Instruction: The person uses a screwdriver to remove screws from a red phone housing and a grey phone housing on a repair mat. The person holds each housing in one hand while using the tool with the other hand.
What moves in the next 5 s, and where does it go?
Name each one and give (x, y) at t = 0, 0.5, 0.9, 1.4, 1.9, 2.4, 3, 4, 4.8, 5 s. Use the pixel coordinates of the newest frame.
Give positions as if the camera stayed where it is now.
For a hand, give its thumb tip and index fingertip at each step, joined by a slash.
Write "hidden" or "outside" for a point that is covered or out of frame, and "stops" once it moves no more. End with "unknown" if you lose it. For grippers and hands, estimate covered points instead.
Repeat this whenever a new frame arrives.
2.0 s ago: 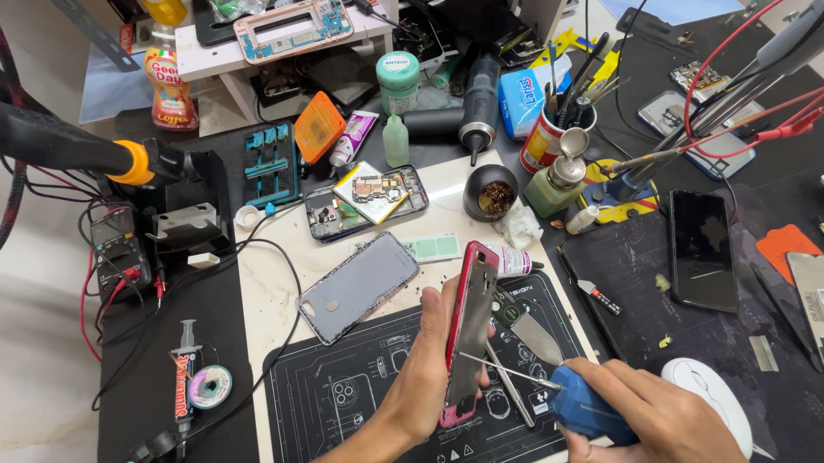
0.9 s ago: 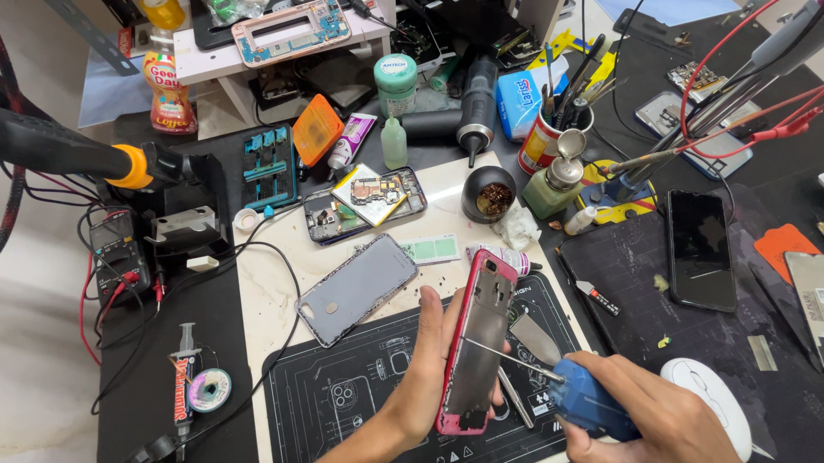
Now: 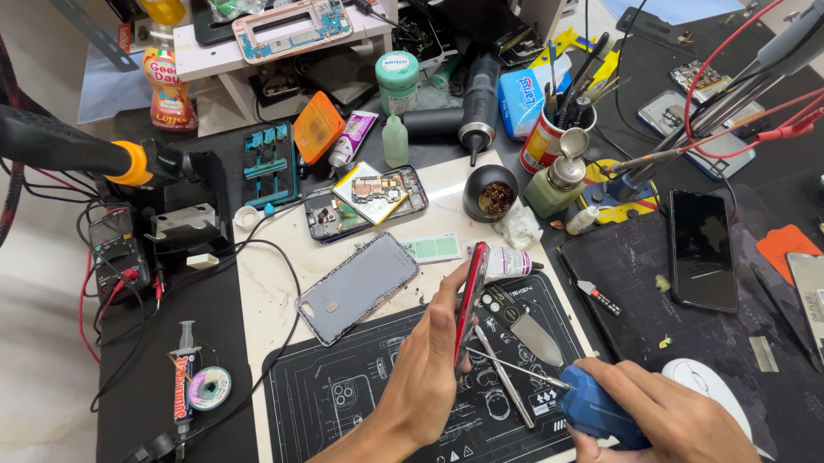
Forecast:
red phone housing: (470, 315) (470, 315) (469, 314) (467, 314) (478, 341) (478, 342) (478, 344) (480, 345) (478, 339) (478, 339)
blue electric screwdriver: (597, 406) (599, 405) (598, 406) (596, 410) (597, 404) (574, 414) stops
left hand: (432, 305)/(471, 264) (432, 307)/(472, 263) (431, 305)/(469, 262) (429, 303)/(466, 267) (413, 277)/(511, 293) (412, 276)/(513, 306) (414, 276)/(514, 304) (415, 277)/(517, 304) (413, 274)/(511, 297) (413, 274)/(511, 297)
right hand: (579, 435)/(585, 365) (585, 433)/(589, 365) (581, 436)/(587, 367) (580, 439)/(585, 367) (578, 432)/(583, 363) (557, 437)/(560, 373) stops

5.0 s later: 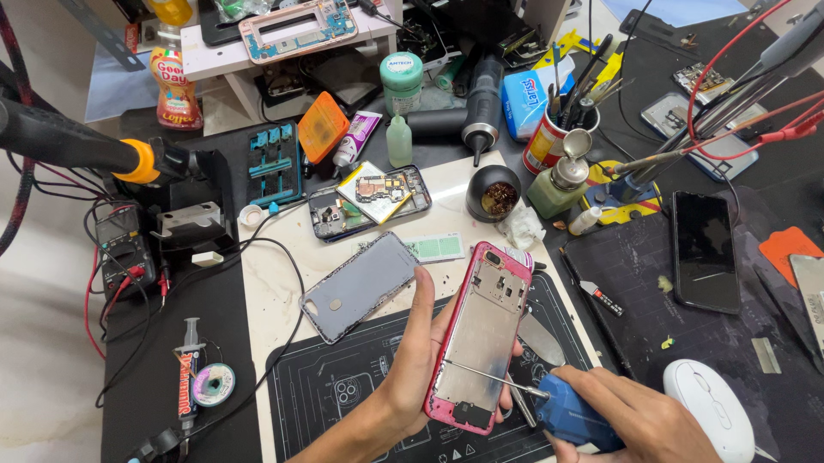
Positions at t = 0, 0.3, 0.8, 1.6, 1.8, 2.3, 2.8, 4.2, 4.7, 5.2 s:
red phone housing: (479, 337) (479, 338) (477, 340) (478, 340) (476, 340) (470, 329) (525, 403) (534, 430) (514, 403) (399, 351)
blue electric screwdriver: (574, 413) (574, 416) (573, 413) (573, 421) (574, 414) (589, 418) (594, 420) (606, 440) (593, 419) (511, 421)
left hand: (414, 273)/(511, 296) (417, 274)/(511, 298) (417, 276)/(512, 300) (417, 275)/(510, 300) (417, 277)/(510, 299) (411, 277)/(494, 291) (534, 385)/(526, 326) (427, 295)/(435, 286) (442, 321)/(462, 302) (359, 331)/(417, 307)
right hand: (556, 438)/(557, 378) (555, 440)/(556, 379) (555, 438)/(557, 377) (557, 443)/(559, 380) (558, 441)/(560, 376) (568, 452)/(559, 387) (597, 404)/(540, 380) (591, 435)/(549, 399) (596, 407)/(540, 373) (497, 457)/(480, 376)

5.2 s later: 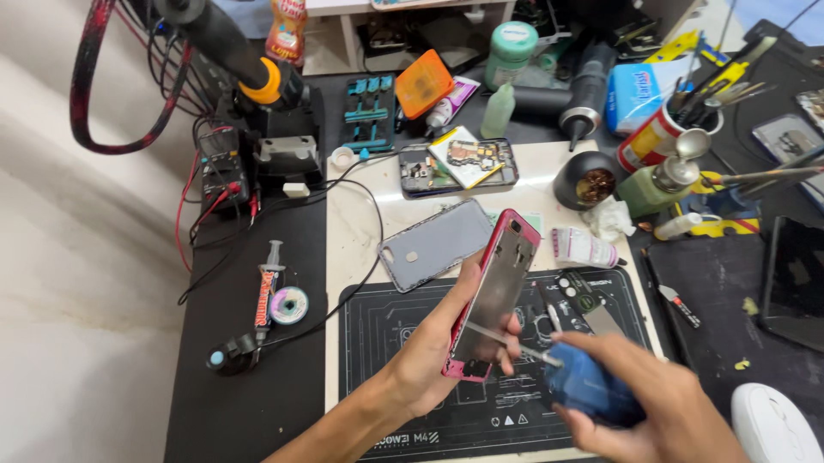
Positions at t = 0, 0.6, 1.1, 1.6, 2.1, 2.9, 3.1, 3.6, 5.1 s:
red phone housing: (492, 296) (478, 296) (474, 293) (471, 293) (464, 292) (474, 290) (475, 290) (471, 280) (481, 286)
blue electric screwdriver: (590, 385) (585, 394) (582, 392) (579, 400) (576, 402) (560, 401) stops
left hand: (464, 266)/(512, 261) (459, 267)/(487, 248) (466, 268)/(482, 246) (463, 268)/(479, 248) (459, 263)/(472, 244) (455, 255)/(498, 278) (453, 253)/(501, 283) (441, 245)/(497, 274) (453, 250)/(512, 278)
right hand: (569, 414)/(563, 338) (566, 416)/(574, 352) (567, 414)/(572, 354) (567, 421)/(567, 359) (563, 420)/(561, 358) (547, 420)/(545, 360) (543, 422)/(542, 361) stops

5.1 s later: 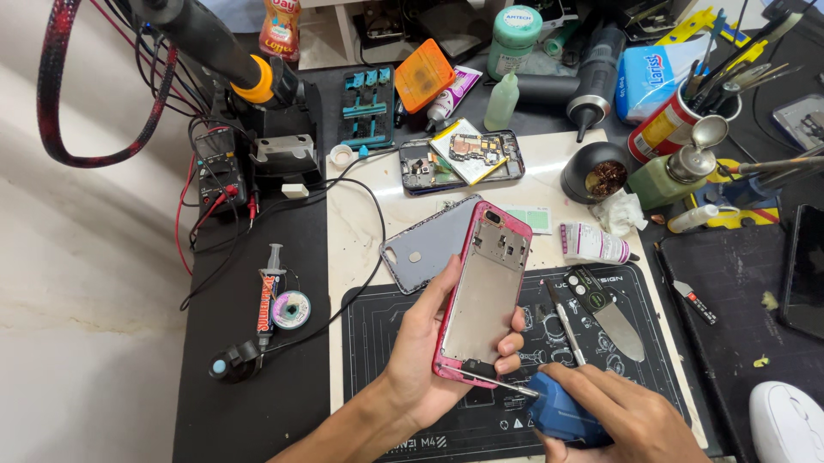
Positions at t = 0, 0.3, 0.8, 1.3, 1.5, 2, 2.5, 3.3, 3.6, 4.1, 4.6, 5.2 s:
red phone housing: (483, 293) (482, 292) (480, 290) (472, 289) (471, 289) (468, 289) (508, 308) (551, 337) (624, 335) (672, 346) (691, 367) (691, 367)
blue electric screwdriver: (566, 410) (566, 411) (567, 410) (598, 395) (591, 398) (590, 402) (640, 349) (801, 330) outside outside (768, 364) (696, 377)
left hand: (452, 256)/(516, 284) (450, 255)/(512, 283) (447, 255)/(511, 278) (453, 267)/(477, 237) (451, 268)/(475, 237) (446, 268)/(471, 238) (467, 280)/(531, 282) (540, 328)/(533, 288) (613, 332)/(579, 281) (666, 343)/(642, 289) (655, 307)/(646, 287) (584, 261)/(587, 262)
right hand: (550, 435)/(549, 370) (544, 440)/(547, 369) (547, 440)/(551, 368) (576, 417)/(586, 353) (577, 422)/(578, 359) (575, 426)/(573, 362) (612, 372)/(628, 314) (787, 310)/(747, 272) (820, 310)/(789, 282) (788, 329)/(766, 292) (720, 372)/(701, 311) (663, 391)/(647, 343)

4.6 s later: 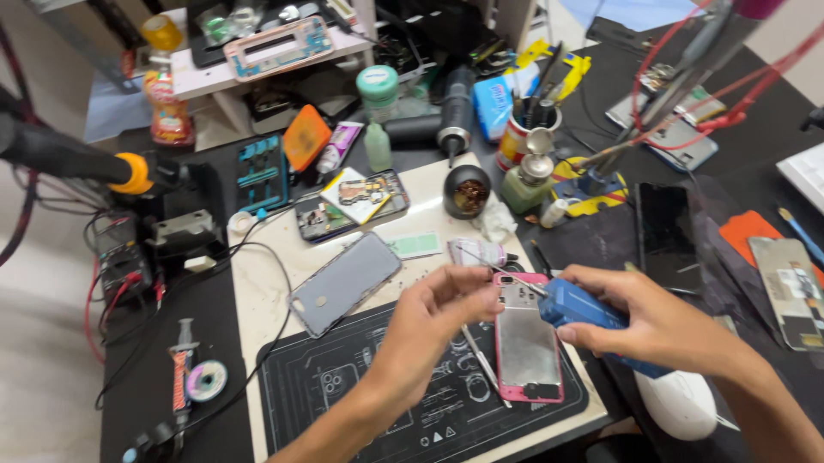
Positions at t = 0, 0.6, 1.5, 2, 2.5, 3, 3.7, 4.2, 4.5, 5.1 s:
grey phone back housing: (345, 283) (345, 283) (345, 283) (345, 283) (351, 282) (355, 270) (445, 311) (419, 310) (381, 264) (367, 264)
blue electric screwdriver: (595, 322) (552, 347) (621, 307) (617, 305) (608, 312) (598, 322) (555, 341) (509, 391) (536, 343) (539, 342)
left hand: (487, 296)/(489, 280) (419, 271)/(427, 271) (405, 272)/(405, 266) (410, 286)/(426, 273) (389, 265)/(377, 241) (352, 278)/(335, 250) (396, 294)/(391, 252) (402, 282)/(419, 245) (339, 222)/(406, 211) (307, 214)/(390, 199)
right hand: (559, 338)/(547, 289) (526, 366)/(516, 327) (598, 321)/(587, 291) (588, 327)/(580, 294) (575, 336)/(575, 300) (573, 346)/(566, 307) (541, 324)/(518, 303) (500, 396)/(469, 356) (523, 366)/(505, 316) (525, 375)/(521, 309)

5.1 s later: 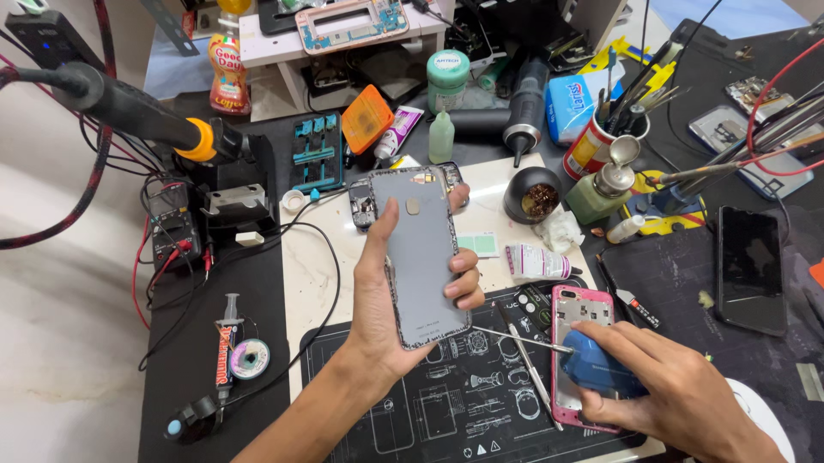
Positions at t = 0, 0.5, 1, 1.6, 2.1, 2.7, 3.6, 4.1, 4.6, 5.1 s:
grey phone back housing: (420, 256) (406, 255) (403, 255) (405, 255) (408, 258) (410, 259) (411, 262) stops
blue electric screwdriver: (600, 365) (594, 368) (592, 371) (587, 377) (582, 382) (580, 384) (580, 387) (571, 391) (574, 388) (566, 396)
left hand: (386, 203)/(467, 194) (366, 211)/(445, 182) (351, 213)/(441, 179) (356, 214)/(448, 178) (361, 215)/(451, 179) (362, 215)/(451, 181) (364, 220)/(452, 182) (361, 220)/(450, 183) (365, 225)/(452, 186) (369, 225)/(452, 192)
right hand: (579, 398)/(582, 326) (567, 402)/(576, 330) (568, 405)/(573, 336) (562, 408)/(564, 338) (561, 410)/(561, 344) (561, 413)/(559, 349) (562, 413)/(559, 351) (555, 421)/(550, 356) (558, 414)/(554, 352) (551, 427)/(545, 363)

